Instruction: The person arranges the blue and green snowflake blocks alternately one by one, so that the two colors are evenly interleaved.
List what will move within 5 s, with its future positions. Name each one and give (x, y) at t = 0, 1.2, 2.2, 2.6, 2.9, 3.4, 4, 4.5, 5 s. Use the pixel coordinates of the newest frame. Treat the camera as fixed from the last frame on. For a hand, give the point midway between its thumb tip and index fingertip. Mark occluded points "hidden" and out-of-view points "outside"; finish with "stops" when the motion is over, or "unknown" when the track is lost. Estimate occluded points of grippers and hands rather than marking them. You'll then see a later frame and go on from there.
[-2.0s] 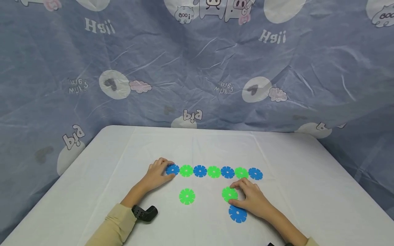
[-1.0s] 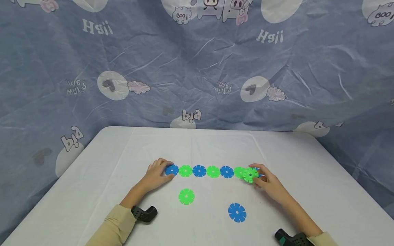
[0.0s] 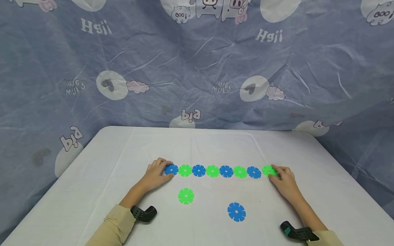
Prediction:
blue snowflake block: (236, 212) (236, 212) (236, 211) (238, 207) (242, 202) (264, 180) (284, 169) (282, 171) (282, 172)
right hand: (277, 170) (271, 168) (238, 213) (240, 208) (243, 200) (266, 176) (290, 168) (288, 171) (287, 172)

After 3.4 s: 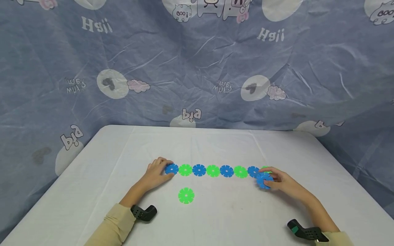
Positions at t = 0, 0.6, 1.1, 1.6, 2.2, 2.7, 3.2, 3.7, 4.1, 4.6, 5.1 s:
blue snowflake block: (265, 180) (285, 169) (283, 171) stops
right hand: (266, 176) (290, 168) (288, 172) (288, 172) (287, 172) (285, 166) (252, 169) (217, 180) (194, 192) (192, 193) (193, 195)

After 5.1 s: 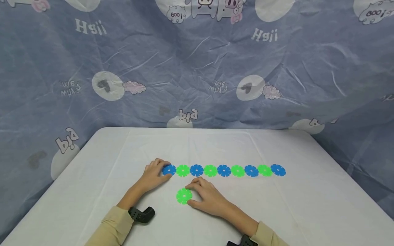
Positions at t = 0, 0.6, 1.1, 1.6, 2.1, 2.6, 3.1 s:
green snowflake block: (184, 196) (187, 197) (191, 196) (212, 185) (263, 166) (293, 165) hidden
right hand: (190, 195) (194, 198) (194, 195) (220, 184) (269, 163) (300, 163) unknown

